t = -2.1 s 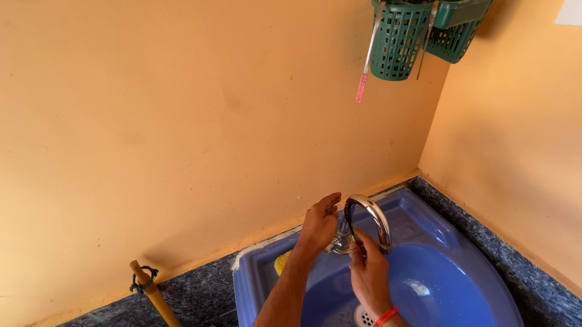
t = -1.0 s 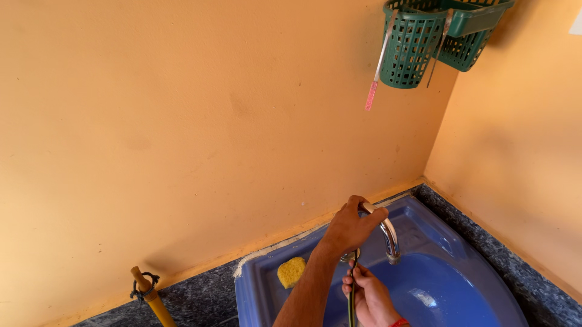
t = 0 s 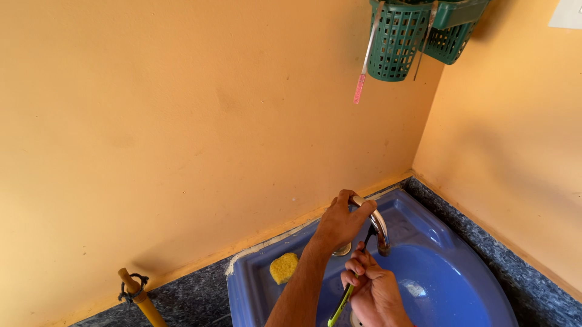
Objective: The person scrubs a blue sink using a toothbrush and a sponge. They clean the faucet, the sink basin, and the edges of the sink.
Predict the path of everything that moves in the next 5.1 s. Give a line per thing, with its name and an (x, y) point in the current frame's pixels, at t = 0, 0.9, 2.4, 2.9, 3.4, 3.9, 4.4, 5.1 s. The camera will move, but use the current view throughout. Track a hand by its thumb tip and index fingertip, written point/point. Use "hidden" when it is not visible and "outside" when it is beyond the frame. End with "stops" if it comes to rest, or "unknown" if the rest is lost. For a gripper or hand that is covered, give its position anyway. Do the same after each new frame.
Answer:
green and black toothbrush: (351, 282) (397, 282) (391, 299) (408, 317) (420, 315) (410, 310) (419, 304) (415, 299)
right hand: (359, 266)/(358, 247) (394, 281)/(388, 279) (384, 273)/(372, 275) (404, 291)/(389, 290) (407, 280)/(394, 280) (401, 277)/(386, 279) (406, 272)/(390, 271) (405, 265)/(390, 266)

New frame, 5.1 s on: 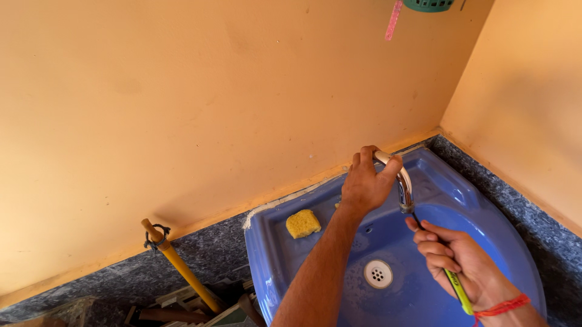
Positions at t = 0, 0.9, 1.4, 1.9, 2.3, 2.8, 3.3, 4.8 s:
green and black toothbrush: (436, 256) (435, 245) (435, 240) (438, 235) (436, 222) (435, 237) (438, 235) (420, 246)
right hand: (428, 223)/(411, 224) (428, 220)/(410, 230) (428, 212)/(412, 223) (425, 208)/(413, 223) (421, 199)/(410, 193) (420, 208)/(409, 195) (426, 212)/(419, 193) (410, 229)/(406, 213)

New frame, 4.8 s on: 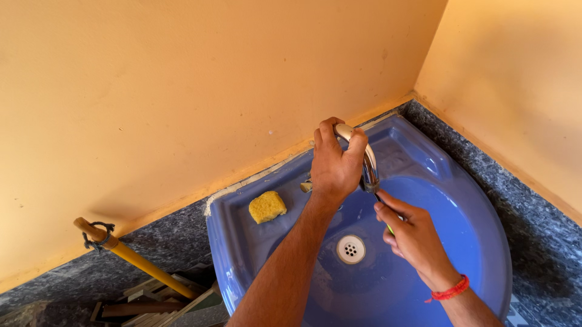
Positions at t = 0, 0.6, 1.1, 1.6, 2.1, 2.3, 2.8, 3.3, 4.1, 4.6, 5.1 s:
green and black toothbrush: (389, 225) (394, 213) (397, 209) (393, 213) (396, 201) (397, 199) (388, 206) (395, 201) (386, 231) (404, 218) (388, 230)
chrome tap handle: (306, 187) (306, 187) (306, 187) (306, 187) (306, 187) (306, 187) (306, 187) (306, 187) (306, 187) (306, 187) (318, 182)
left hand: (359, 131)/(338, 122) (367, 134)/(339, 115) (378, 130)/(342, 119) (374, 132)/(345, 122) (368, 134)/(345, 123) (366, 134)/(347, 125) (364, 135)/(351, 131) (363, 133)/(353, 131) (359, 130)/(352, 127) (358, 129)/(349, 127) (325, 138)/(321, 127)
right hand: (378, 209)/(375, 191) (386, 193)/(383, 172) (392, 189)/(388, 166) (388, 196)/(387, 176) (388, 202)/(391, 179) (387, 197)/(391, 176) (379, 203)/(383, 185) (386, 202)/(391, 183) (377, 228)/(379, 216) (400, 217)/(405, 193) (386, 216)/(383, 202)

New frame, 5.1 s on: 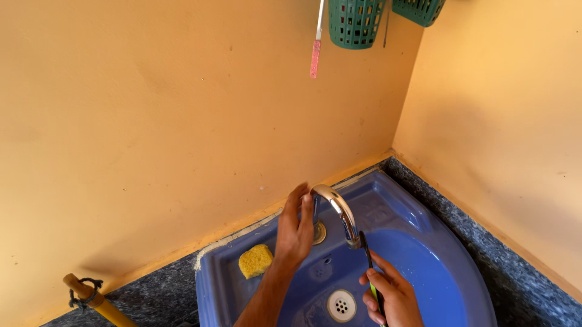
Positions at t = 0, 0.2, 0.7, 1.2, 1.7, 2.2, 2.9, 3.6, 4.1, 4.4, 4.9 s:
green and black toothbrush: (373, 283) (368, 287) (365, 298) (366, 302) (358, 294) (361, 257) (365, 239) (369, 220) (380, 215) (374, 215) (395, 214)
left hand: (307, 194)/(305, 183) (314, 238)/(304, 215) (305, 221)/(299, 233) (307, 220)/(300, 233) (311, 238)/(300, 227) (296, 203)/(306, 185) (330, 182)/(326, 208) (322, 175)/(321, 201) stops
right hand: (370, 269)/(367, 253) (368, 275)/(361, 264) (370, 292)/(358, 280) (370, 295)/(358, 283) (361, 290)/(354, 280) (357, 261)/(357, 253) (365, 254)/(365, 250) (378, 245)/(370, 219) (388, 229)/(386, 222) (381, 228)/(380, 225) (402, 226)/(400, 223)

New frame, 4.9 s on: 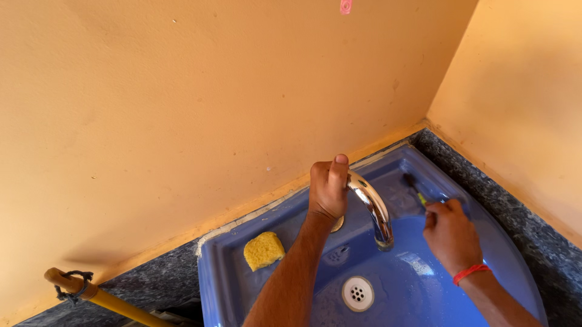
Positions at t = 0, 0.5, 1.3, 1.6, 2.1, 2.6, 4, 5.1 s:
green and black toothbrush: (423, 200) (424, 211) (438, 217) (414, 236) (408, 242) (429, 232) (360, 233) (373, 231)
right hand: (431, 214)/(428, 210) (426, 225)/(428, 221) (440, 231)/(441, 228) (420, 253)/(421, 245) (410, 258)/(411, 250) (429, 245)/(432, 241) (365, 250)/(366, 242) (374, 243)/(376, 239)

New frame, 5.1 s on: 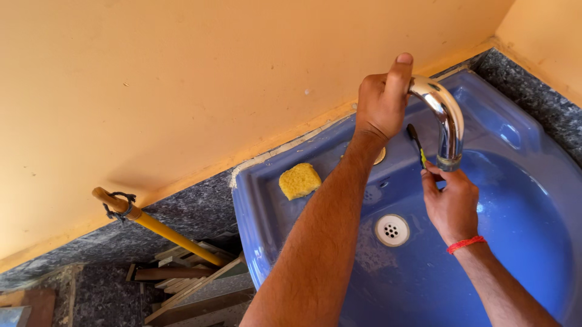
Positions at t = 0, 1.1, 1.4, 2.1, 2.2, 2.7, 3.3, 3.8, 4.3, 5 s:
green and black toothbrush: (424, 159) (419, 157) (413, 166) (416, 171) (427, 163) (416, 160) (423, 166) (430, 181) (417, 186) (410, 186)
left hand: (404, 57)/(402, 100) (381, 144)/(367, 123) (379, 144)/(369, 122) (370, 148)/(370, 124) (375, 145)/(371, 125) (375, 145)/(371, 124) (371, 145)/(367, 122) (367, 149)/(366, 121) stops
right hand: (425, 171)/(427, 167) (422, 170)/(423, 161) (417, 179)/(420, 169) (422, 189)/(421, 172) (429, 179)/(429, 162) (424, 177)/(426, 165) (431, 177)/(434, 168) (445, 197)/(433, 184) (432, 194)/(424, 187) (424, 194)/(415, 187)

